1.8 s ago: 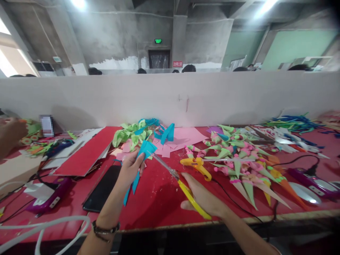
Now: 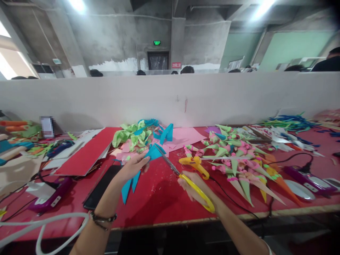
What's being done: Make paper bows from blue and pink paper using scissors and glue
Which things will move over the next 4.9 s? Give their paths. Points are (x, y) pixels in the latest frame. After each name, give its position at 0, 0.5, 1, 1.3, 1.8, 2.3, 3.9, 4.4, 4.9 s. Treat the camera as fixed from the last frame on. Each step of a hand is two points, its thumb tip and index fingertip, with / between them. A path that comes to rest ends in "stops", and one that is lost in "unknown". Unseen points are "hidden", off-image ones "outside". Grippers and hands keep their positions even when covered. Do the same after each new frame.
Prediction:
yellow and red handled scissors: (181, 176) (179, 176) (182, 175) (181, 180) (186, 181) (188, 185) (187, 176) (160, 167) (158, 160)
folded blue paper pieces: (140, 166) (139, 167) (136, 174) (134, 177) (133, 183) (130, 180) stops
small blue paper strip: hidden hidden (164, 172) (164, 172) (164, 172) (165, 173) (181, 188) (154, 179) (142, 166)
left hand: (152, 157)/(148, 168) (148, 160)/(147, 169) (140, 169)/(140, 180) (137, 181)/(132, 196) (126, 182)/(122, 183) (166, 176)/(166, 166) (182, 186)/(185, 191) (156, 180)/(160, 186) (144, 167)/(144, 178)
right hand: (176, 179)/(186, 186) (174, 177)/(182, 186) (176, 178)/(184, 184) (175, 185)/(184, 188) (181, 185)/(188, 187) (186, 190)/(193, 190) (184, 178)/(185, 181) (158, 169)/(158, 181) (163, 172)/(158, 187)

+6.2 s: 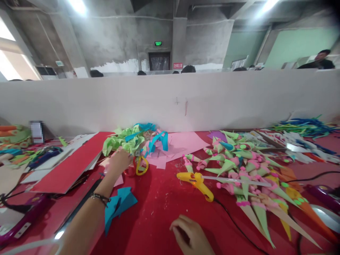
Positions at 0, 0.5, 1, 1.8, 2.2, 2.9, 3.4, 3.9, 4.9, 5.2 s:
large pink paper sheet: (183, 144) (183, 144) (184, 142) (182, 131) (178, 128) (135, 102) (130, 126) (166, 242) (162, 242) (164, 238)
yellow glue gun: (198, 182) (198, 182) (198, 182) (198, 182) (198, 182) (198, 182) (198, 182) (198, 182) (200, 174) (199, 174)
angular blue paper offcut: (159, 140) (159, 140) (162, 139) (156, 133) (159, 136) (163, 142) stops
left hand: (133, 152)/(130, 154) (170, 152)/(169, 147) (175, 155)/(175, 151) (169, 135)/(168, 137) (161, 130)/(161, 133) (113, 123)/(117, 126) (66, 233)/(83, 210) outside outside outside
right hand: (176, 229)/(171, 233) (177, 229)/(172, 233) (178, 230)/(172, 233) (178, 227)/(173, 232) (176, 223)/(174, 231) (177, 223)/(174, 232) (174, 230)/(171, 226) (205, 197)/(205, 185) (205, 183)/(206, 180) (207, 185)/(207, 176)

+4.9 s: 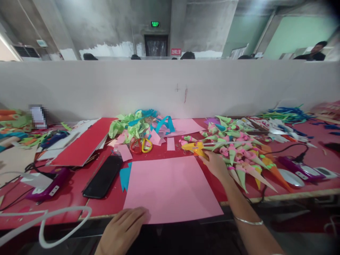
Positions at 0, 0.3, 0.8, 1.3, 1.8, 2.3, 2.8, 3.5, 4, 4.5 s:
large pink paper sheet: (170, 189) (170, 189) (170, 189) (164, 188) (161, 191) stops
black smartphone: (104, 176) (104, 176) (104, 176) (104, 176) (104, 176) (104, 176) (105, 178) (106, 177) (109, 171) (106, 173)
left hand: (141, 224)/(150, 215) (135, 219)/(146, 210) (134, 218)/(140, 214) (129, 192)/(135, 197) (124, 153)/(138, 170) (106, 165)/(111, 174) (99, 187)/(96, 174) (99, 188)/(95, 173) (112, 180)/(104, 165) (112, 180)/(105, 164)
right hand: (201, 156)/(202, 154) (203, 157)/(203, 151) (208, 208)/(211, 225) (199, 211)/(199, 225) (129, 229)/(126, 206) (113, 219)/(113, 221) (145, 179)/(145, 179) (157, 174)/(157, 174) (151, 155)/(150, 156) (150, 132)/(144, 126)

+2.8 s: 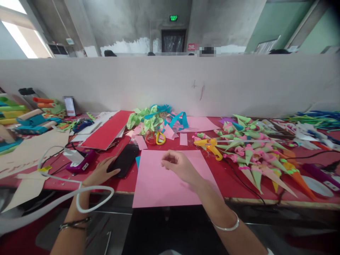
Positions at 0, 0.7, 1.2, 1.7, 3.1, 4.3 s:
large pink paper sheet: (174, 178) (174, 178) (174, 178) (174, 178) (178, 174) (193, 186)
left hand: (119, 168)/(116, 157) (118, 169)/(115, 156) (130, 164)/(123, 150) (130, 163)/(125, 149) (161, 207)/(168, 189) (164, 187)/(169, 187)
right hand: (163, 163)/(163, 163) (173, 160)/(173, 160) (167, 144)/(166, 145) (165, 125)/(160, 119) (207, 186)/(212, 171) (209, 173)/(208, 152)

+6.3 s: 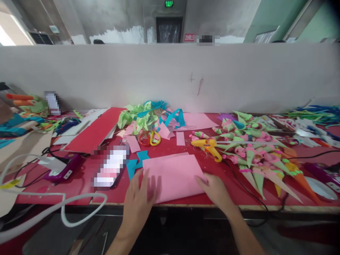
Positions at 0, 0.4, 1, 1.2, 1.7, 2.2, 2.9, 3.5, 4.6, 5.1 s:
large pink paper sheet: (173, 176) (169, 174) stops
left hand: (152, 186)/(149, 169) (173, 190)/(174, 176) (172, 187)/(171, 172) (171, 186)/(170, 171) (171, 186)/(170, 171) (170, 186)/(170, 172) (164, 192)/(166, 173) (180, 201)/(188, 182) (189, 220)/(191, 184) (187, 224)/(189, 187)
right hand: (195, 176)/(203, 186) (193, 171)/(194, 174) (192, 166)/(196, 172) (191, 166)/(195, 172) (192, 167)/(195, 171) (192, 167)/(195, 170) (193, 166)/(196, 169) (193, 165)/(194, 167) stops

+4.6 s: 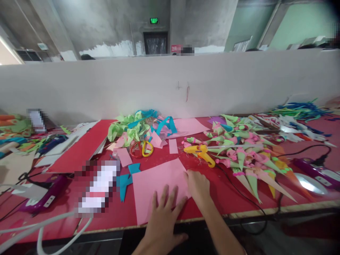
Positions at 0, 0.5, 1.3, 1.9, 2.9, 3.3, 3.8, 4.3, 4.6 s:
large pink paper sheet: (160, 186) (161, 187) (161, 186) (160, 188) (167, 177) (166, 180) (164, 187) (176, 190) (175, 188)
black smartphone: (100, 187) (100, 187) (100, 187) (100, 187) (100, 187) (100, 187) (100, 187) (106, 184) (91, 189)
left hand: (187, 239)/(186, 196) (185, 245)/(184, 200) (154, 236)/(167, 211) (145, 228)/(152, 221) (154, 172)/(154, 175) (153, 165)/(153, 171) (154, 170)/(147, 182) (109, 169)/(115, 166) (114, 174)/(121, 163)
right hand: (186, 172)/(189, 177) (186, 173)/(189, 178) (186, 173)/(189, 177) (184, 178)/(185, 172) (187, 167)/(184, 160) (185, 167)/(192, 148) (180, 163)/(173, 150) (189, 160)/(192, 164) (199, 157)/(202, 163)

